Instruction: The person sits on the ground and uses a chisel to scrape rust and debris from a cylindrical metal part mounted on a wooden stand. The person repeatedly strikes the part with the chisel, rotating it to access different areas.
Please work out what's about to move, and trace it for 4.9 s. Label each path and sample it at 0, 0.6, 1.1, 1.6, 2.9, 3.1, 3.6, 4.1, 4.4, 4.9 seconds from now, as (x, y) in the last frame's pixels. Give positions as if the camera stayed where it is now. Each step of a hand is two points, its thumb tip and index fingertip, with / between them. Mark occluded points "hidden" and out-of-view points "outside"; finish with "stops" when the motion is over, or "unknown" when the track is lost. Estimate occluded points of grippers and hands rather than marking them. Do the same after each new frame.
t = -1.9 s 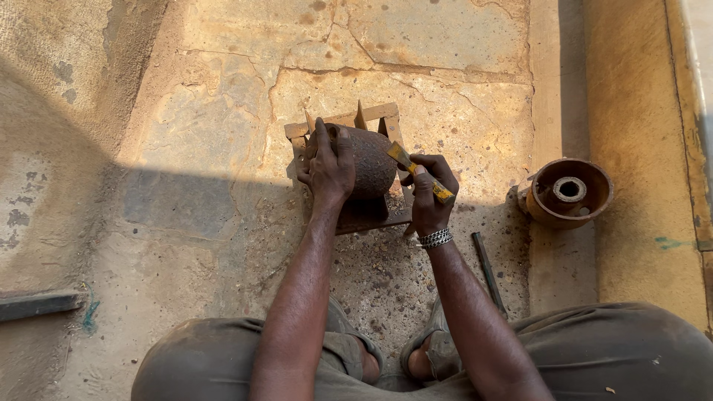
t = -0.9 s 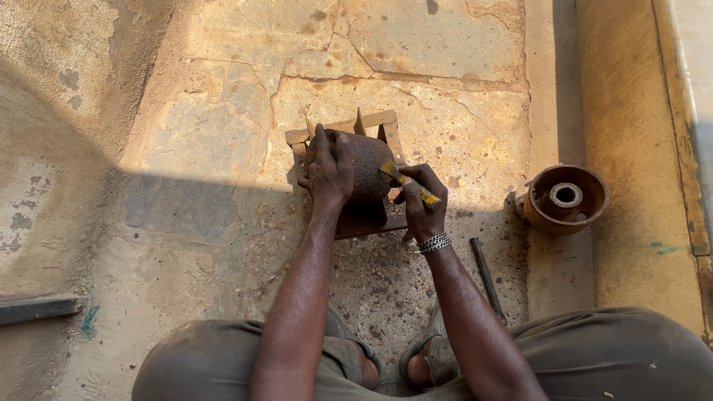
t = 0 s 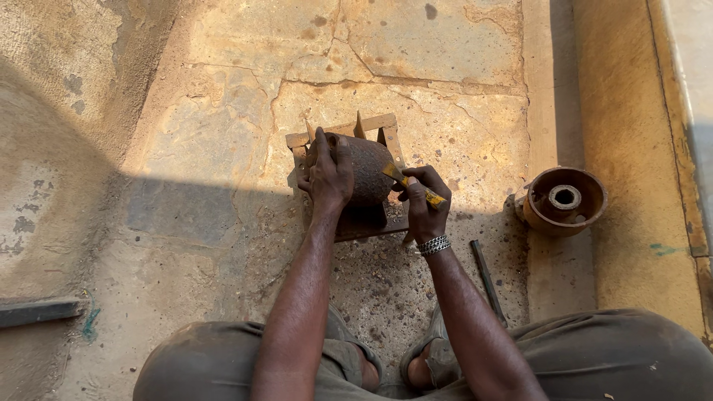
rusty metal cylinder: (356, 170) (356, 170) (355, 171) (356, 169) (363, 180) (358, 191) (336, 169) (312, 177) (354, 179) (360, 180)
yellow chisel: (413, 186) (418, 183) (413, 184) (437, 176) (417, 196) (417, 189) (386, 178) (349, 183) (408, 178) (394, 175)
left hand: (340, 141)/(313, 131) (340, 140)/(313, 130) (342, 140)/(314, 129) (341, 142)/(314, 132) (346, 153)/(327, 136) (337, 166)/(323, 155) (360, 164)/(369, 162) (373, 157)/(368, 156) (337, 159)/(317, 140) (344, 162)/(327, 136)
right hand: (409, 178)/(402, 173) (415, 174)/(409, 168) (408, 173)/(399, 172) (452, 165)/(436, 166) (427, 183)/(421, 188) (421, 184)/(444, 177) (389, 170)/(427, 164) (376, 171)/(410, 166) (400, 180)/(437, 174) (395, 173)/(435, 160)

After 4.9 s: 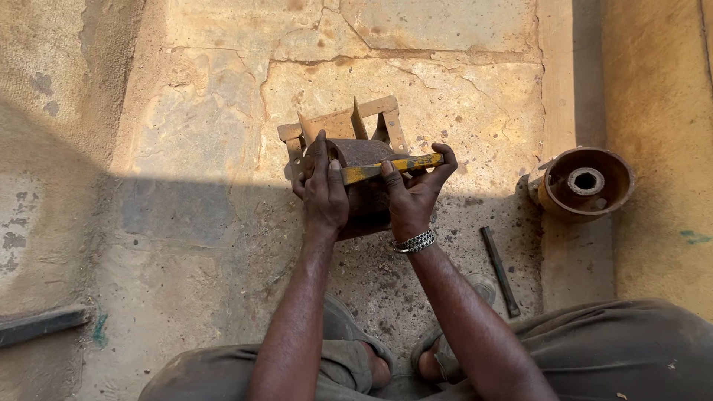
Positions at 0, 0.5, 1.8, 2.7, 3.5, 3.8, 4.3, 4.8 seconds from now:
rusty metal cylinder: (356, 176) (351, 177) (348, 180) (355, 178) (349, 176) (347, 180) (353, 182) (359, 190)
yellow chisel: (392, 167) (399, 166) (427, 175) (421, 176) (418, 179) (422, 181) (419, 182) (409, 183)
left hand: (338, 160)/(318, 129) (331, 164)/(313, 133) (337, 169)/(310, 138) (338, 166)/(319, 135) (333, 161)/(313, 133) (326, 166)/(305, 144) (334, 163)/(311, 141) (348, 186)/(328, 151)
right hand: (394, 165)/(437, 149) (400, 165)/(443, 151) (415, 166)/(456, 163) (418, 167)/(456, 164) (415, 169)/(453, 166) (419, 172)/(455, 169) (420, 178)/(458, 170) (409, 184)/(450, 171)

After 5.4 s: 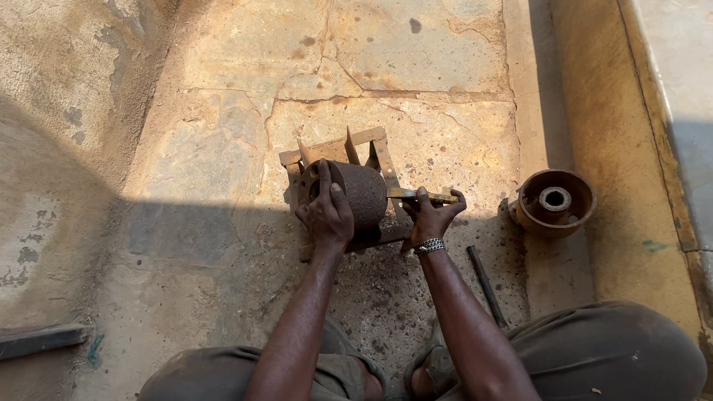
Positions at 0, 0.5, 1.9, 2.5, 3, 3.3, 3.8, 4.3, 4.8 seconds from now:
yellow chisel: (423, 196) (417, 191) (445, 163) (430, 161) (425, 166) (420, 168) (409, 168) (420, 161) (407, 172)
right hand: (418, 186)/(455, 186) (411, 179)/(445, 178) (440, 161)/(480, 155) (421, 157)/(456, 145) (419, 157)/(455, 143) (414, 159)/(450, 142) (411, 160)/(446, 144) (411, 157)/(447, 140) (403, 162)/(436, 142)

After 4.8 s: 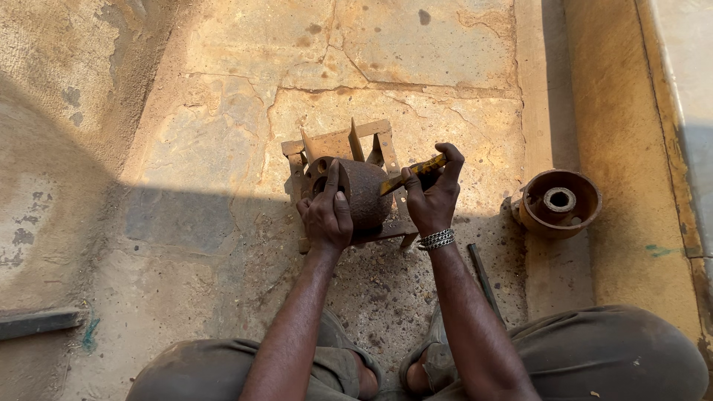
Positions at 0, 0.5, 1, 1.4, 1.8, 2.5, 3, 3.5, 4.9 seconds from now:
yellow chisel: (413, 174) (438, 168) (429, 190) (425, 191) (437, 171) (426, 168) (427, 166) (412, 178) (414, 183)
left hand: (341, 190)/(329, 159) (340, 185)/(327, 157) (341, 183)/(327, 154) (341, 183)/(328, 155) (341, 182)/(327, 154) (342, 183)/(328, 155) (342, 183)/(328, 154) (342, 182)/(328, 153) (337, 172)/(324, 150)
right hand: (409, 163)/(444, 144) (434, 167)/(473, 156) (424, 181)/(457, 180) (420, 181)/(453, 178) (430, 168)/(472, 163) (412, 168)/(450, 155) (415, 162)/(455, 150) (414, 171)/(451, 159) (417, 181)/(447, 176)

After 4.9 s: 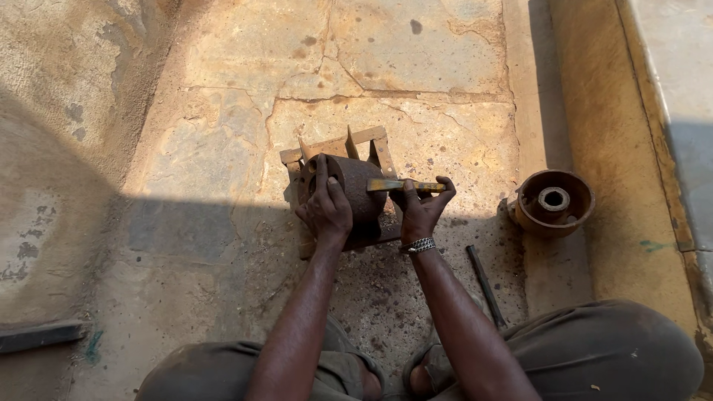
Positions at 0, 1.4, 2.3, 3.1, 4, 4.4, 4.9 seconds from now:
yellow chisel: (407, 186) (418, 171) (400, 173) (396, 171) (392, 169) (416, 164) (422, 164)
right hand: (409, 184)/(438, 177) (412, 164)/(458, 151) (402, 166)/(434, 150) (399, 165)/(435, 149) (389, 167)/(422, 145) (408, 161)/(440, 145) (416, 162)/(448, 145)

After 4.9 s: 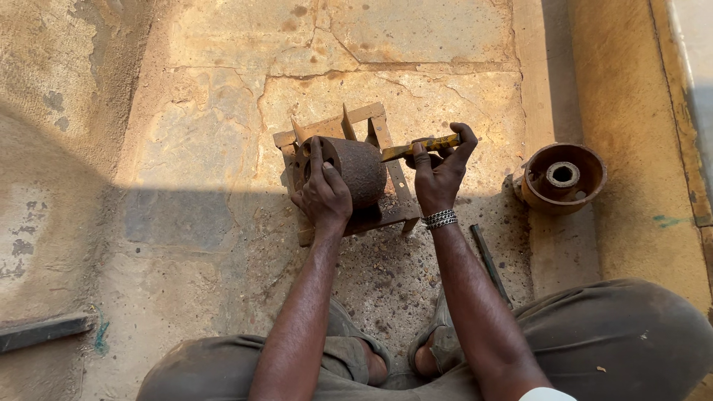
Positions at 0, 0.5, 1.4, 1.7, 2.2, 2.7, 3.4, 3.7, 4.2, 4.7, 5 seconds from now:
yellow chisel: (421, 147) (416, 156) (412, 161) (409, 161) (418, 153) (420, 149) (426, 146) (425, 149) (405, 156) (388, 153) (424, 153)
left hand: (326, 164)/(310, 140) (325, 163)/(311, 139) (322, 161)/(306, 140) (322, 161)/(307, 140) (323, 161)/(307, 140) (323, 160)/(306, 139) (323, 161)/(306, 139) (340, 170)/(310, 135) (332, 159)/(310, 134) stops
right hand: (415, 145)/(447, 126) (417, 148)/(448, 129) (412, 153)/(442, 138) (415, 151)/(442, 136) (416, 152)/(447, 137) (416, 147)/(446, 131) (417, 147)/(450, 130) (416, 147)/(450, 132) (402, 150)/(433, 128) (389, 151)/(411, 132) (425, 150)/(456, 131)

